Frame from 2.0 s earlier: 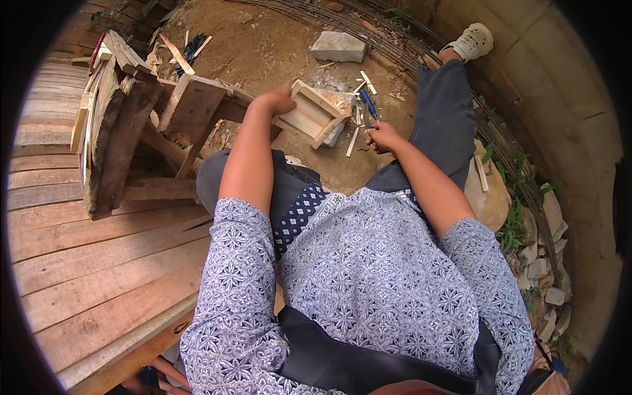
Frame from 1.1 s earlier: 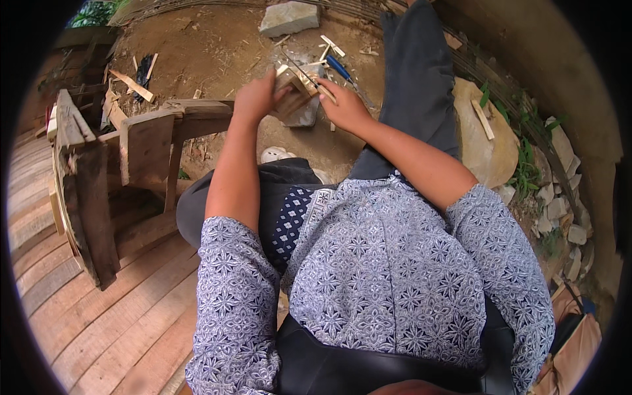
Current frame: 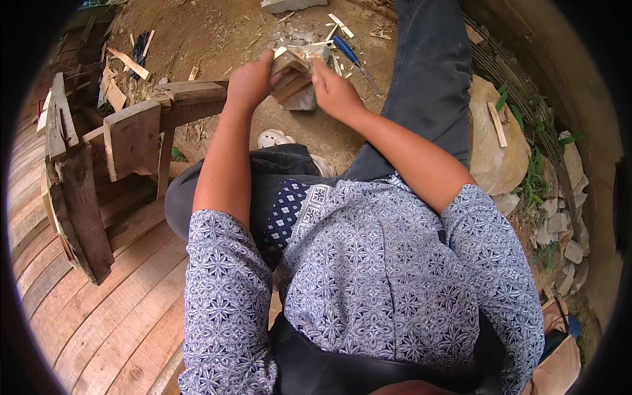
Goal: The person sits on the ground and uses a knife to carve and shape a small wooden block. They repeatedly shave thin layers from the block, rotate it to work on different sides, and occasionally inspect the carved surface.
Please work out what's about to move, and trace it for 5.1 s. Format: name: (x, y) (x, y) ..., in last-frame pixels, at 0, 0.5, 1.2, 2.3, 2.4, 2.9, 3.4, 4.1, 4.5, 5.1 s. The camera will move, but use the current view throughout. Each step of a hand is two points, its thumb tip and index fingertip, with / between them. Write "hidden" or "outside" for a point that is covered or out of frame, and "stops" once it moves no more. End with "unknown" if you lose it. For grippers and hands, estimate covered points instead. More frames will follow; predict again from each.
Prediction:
wooden-handled knife: (308, 62) (310, 42) (310, 43) (308, 63) (308, 51) (312, 55) (316, 56) (323, 42) (327, 40) (318, 41)
left hand: (280, 73)/(267, 63) (280, 75)/(268, 64) (278, 75)/(267, 63) (277, 74)/(267, 62) (276, 76)/(265, 64) (275, 72)/(266, 60) (275, 79)/(273, 61) (279, 81)/(285, 63) stops
right hand: (316, 76)/(314, 56) (319, 66)/(316, 49) (319, 66)/(313, 55) (319, 71)/(313, 57) (317, 70)/(311, 56) (320, 74)/(318, 60) (323, 71)/(326, 80) (306, 66)/(310, 65) (309, 62)/(313, 62) (302, 66)/(311, 61)

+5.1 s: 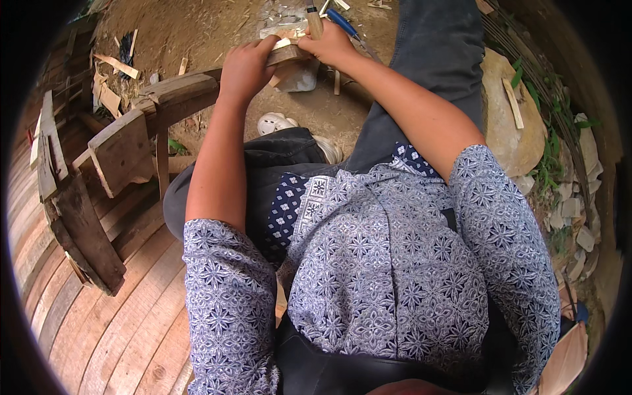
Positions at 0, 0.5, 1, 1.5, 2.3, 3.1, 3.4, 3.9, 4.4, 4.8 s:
wooden-handled knife: (312, 15) (331, 17) (319, 17) (347, 19) (339, 22) (312, 49) (318, 54) (308, 48) (301, 48) (312, 52)
left hand: (274, 60)/(277, 41) (273, 59)/(277, 40) (276, 59)/(278, 40) (274, 60)/(277, 42) (272, 60)/(276, 42) (291, 63)/(272, 42) (295, 60)/(275, 37) (293, 60)/(274, 49) (296, 64)/(278, 51) (300, 70)/(278, 58)
right hand: (297, 44)/(307, 36) (315, 41)/(326, 35) (303, 40)/(311, 36) (329, 44)/(344, 36) (322, 39)/(329, 39) (328, 66)/(322, 54) (327, 68)/(326, 59) (327, 69)/(325, 66) (320, 73)/(320, 63) (329, 71)/(335, 69)

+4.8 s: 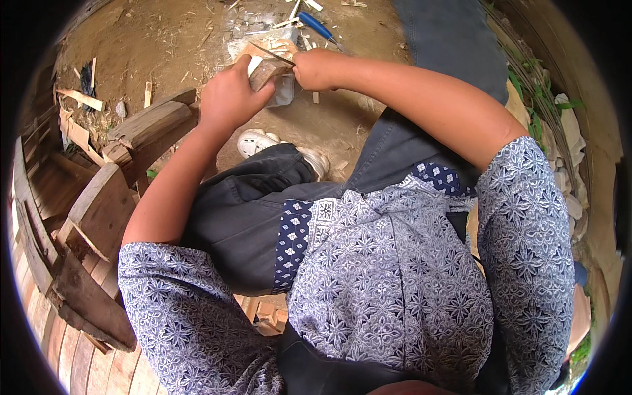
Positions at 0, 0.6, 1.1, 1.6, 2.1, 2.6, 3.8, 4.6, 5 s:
small wooden box-shaped block: (267, 65) (271, 67) (273, 68) (263, 65) (266, 62) (266, 64) (259, 69) (251, 83) (250, 79)
wooden-handled knife: (280, 57) (291, 60) (293, 62) (284, 71) (284, 58) (290, 59) (311, 66) (290, 55) (268, 38)
left hand: (272, 81)/(246, 70) (274, 83)/(250, 69) (276, 83)/(252, 62) (265, 79)/(244, 55) (269, 79)/(249, 55) (273, 80)/(252, 62) (280, 81)/(258, 68) (241, 124)/(218, 86) (97, 321)/(76, 304)
right hand: (301, 75)/(306, 72) (317, 86)/(320, 82) (325, 84)/(329, 85) (305, 86)/(305, 81) (314, 81)/(316, 79) (316, 82)/(319, 80) (309, 68)/(312, 70) (281, 54)/(288, 51) (250, 57)/(278, 60)

